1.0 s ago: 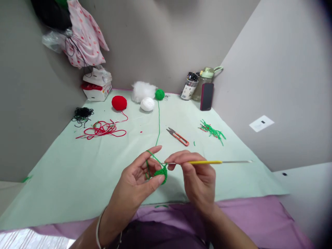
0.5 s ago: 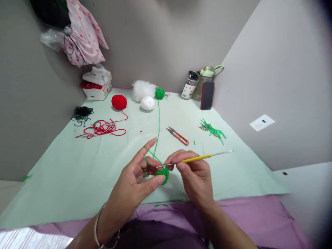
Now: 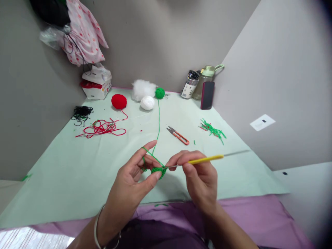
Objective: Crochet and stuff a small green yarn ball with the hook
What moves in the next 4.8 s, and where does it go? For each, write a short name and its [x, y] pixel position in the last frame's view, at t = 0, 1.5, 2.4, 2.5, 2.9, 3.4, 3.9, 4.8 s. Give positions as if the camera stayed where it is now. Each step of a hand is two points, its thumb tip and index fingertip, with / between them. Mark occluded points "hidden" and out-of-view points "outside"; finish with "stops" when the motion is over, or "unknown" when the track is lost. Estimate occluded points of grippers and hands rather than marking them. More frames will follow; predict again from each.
yellow-handled crochet hook: [203, 160] [195, 159] [196, 184] [204, 166] [195, 160] [194, 149] [206, 171] [200, 180]
small green crocheted piece: [159, 172] [161, 171] [163, 173] [157, 171] [166, 174] [161, 176] [158, 173] [155, 164]
left hand: [162, 168]/[154, 142] [160, 164]/[155, 139] [165, 164]/[165, 147] [162, 163]/[165, 149] [167, 174]/[168, 152] [167, 179]/[166, 152] [160, 175]/[163, 150] [160, 163]/[154, 143]
right hand: [183, 162]/[179, 165] [176, 161]/[171, 162] [171, 171]/[165, 168] [180, 164]/[174, 163] [176, 162]/[171, 164] [183, 155]/[177, 161] [181, 172]/[172, 173] [177, 171]/[166, 170]

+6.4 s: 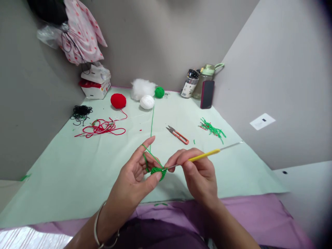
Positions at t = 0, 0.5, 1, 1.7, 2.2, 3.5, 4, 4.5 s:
yellow-handled crochet hook: [203, 156] [206, 156] [206, 191] [201, 165] [202, 150] [195, 210] [201, 193] [197, 163]
small green crocheted piece: [159, 173] [159, 173] [155, 170] [164, 172] [158, 171] [154, 167] [161, 173] [162, 172]
left hand: [162, 170]/[153, 139] [162, 169]/[154, 139] [159, 167]/[151, 142] [169, 169]/[159, 139] [165, 169]/[152, 135] [157, 164]/[148, 133] [165, 167]/[159, 141] [164, 168]/[160, 140]
right hand: [185, 161]/[178, 165] [187, 162]/[180, 166] [174, 178]/[163, 181] [175, 163]/[168, 166] [184, 156]/[177, 160] [164, 179]/[154, 175] [173, 179]/[165, 173] [174, 161]/[169, 162]

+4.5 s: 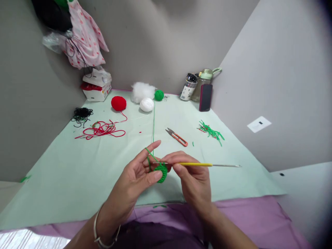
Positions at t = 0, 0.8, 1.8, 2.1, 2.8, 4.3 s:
yellow-handled crochet hook: [195, 164] [193, 158] [204, 178] [182, 219] [205, 186] [210, 162]
small green crocheted piece: [161, 173] [166, 174] [159, 170] [157, 166] [162, 177] [157, 173]
left hand: [164, 169]/[160, 141] [167, 167]/[167, 149] [163, 170]/[163, 147] [162, 166]/[164, 152] [167, 173]/[164, 147] [163, 165]/[168, 157]
right hand: [173, 162]/[168, 163] [174, 159]/[169, 161] [178, 174]/[168, 177] [168, 178]/[159, 184] [180, 178]/[169, 175] [187, 163]/[179, 164]

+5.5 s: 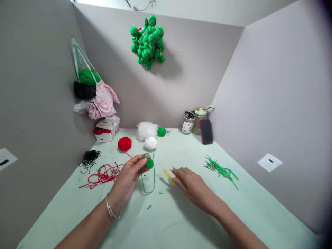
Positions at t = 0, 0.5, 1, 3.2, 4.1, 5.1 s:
yellow-handled crochet hook: [170, 177] [164, 185] stops
small green crocheted piece: [149, 163] [169, 164] [165, 168] [160, 165] stops
tuft of white stuffing: hidden hidden hidden [134, 116] [129, 125] [136, 128]
left hand: [149, 158]/[149, 158] [163, 172]/[164, 172] [153, 167]/[154, 165] [132, 110]/[133, 110] [135, 115]/[134, 114] [135, 117]/[139, 117]
right hand: [172, 176]/[173, 177] [169, 165]/[168, 160] [162, 165]/[162, 164] [143, 133]/[143, 130] [137, 129]/[138, 126] [139, 128]/[133, 127]

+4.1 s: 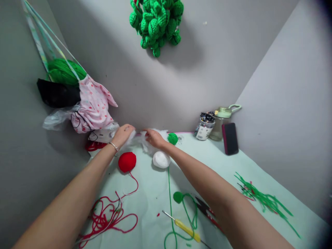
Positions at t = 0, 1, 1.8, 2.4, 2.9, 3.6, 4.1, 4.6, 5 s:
small green crocheted piece: [178, 197] [178, 197] [178, 197] [178, 197] [178, 197] [177, 198] [182, 206] [178, 202] [177, 197]
tuft of white stuffing: [132, 137] [143, 146] [141, 145] [134, 140] [149, 157] [152, 194] [167, 200] [164, 195] [163, 195]
left hand: [138, 123]/[137, 121] [141, 130]/[146, 129] [146, 140]/[145, 137] [141, 132]/[141, 131] [145, 141]/[148, 138] [157, 166]/[151, 192] [175, 205]/[178, 194] [172, 195]/[176, 190] [175, 193]/[174, 196]
right hand: [142, 139]/[142, 134] [147, 145]/[138, 144] [144, 141]/[144, 138] [145, 145]/[145, 142] [154, 156]/[148, 154] [185, 199]/[182, 200] [184, 203]/[177, 198] [185, 198]/[181, 202] [183, 195]/[183, 201]

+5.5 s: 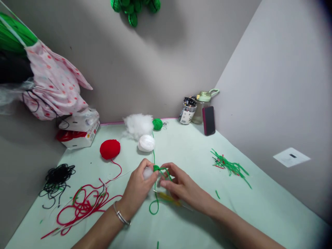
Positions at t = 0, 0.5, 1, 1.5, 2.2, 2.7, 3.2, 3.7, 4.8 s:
small green crocheted piece: [157, 169] [162, 176] [164, 175] [166, 182] [162, 191] [171, 171] [173, 171] [168, 172] [167, 176]
tuft of white stuffing: [148, 173] [152, 177] [152, 178] [165, 187] [161, 172] [151, 165] [169, 184] [164, 180] [162, 184]
left hand: [158, 171]/[152, 172] [162, 177]/[158, 177] [162, 172]/[158, 172] [162, 166]/[177, 167] [164, 172]/[167, 161] [159, 162]/[157, 155] [176, 182]/[169, 173] [167, 181]/[168, 179] [166, 179]/[164, 178]
right hand: [160, 183]/[162, 180] [173, 167]/[177, 174] [165, 179]/[172, 187] [167, 176]/[174, 189] [163, 187]/[172, 194] [172, 173]/[178, 180] [173, 177]/[176, 185] [175, 178]/[171, 186] [170, 183]/[177, 195]

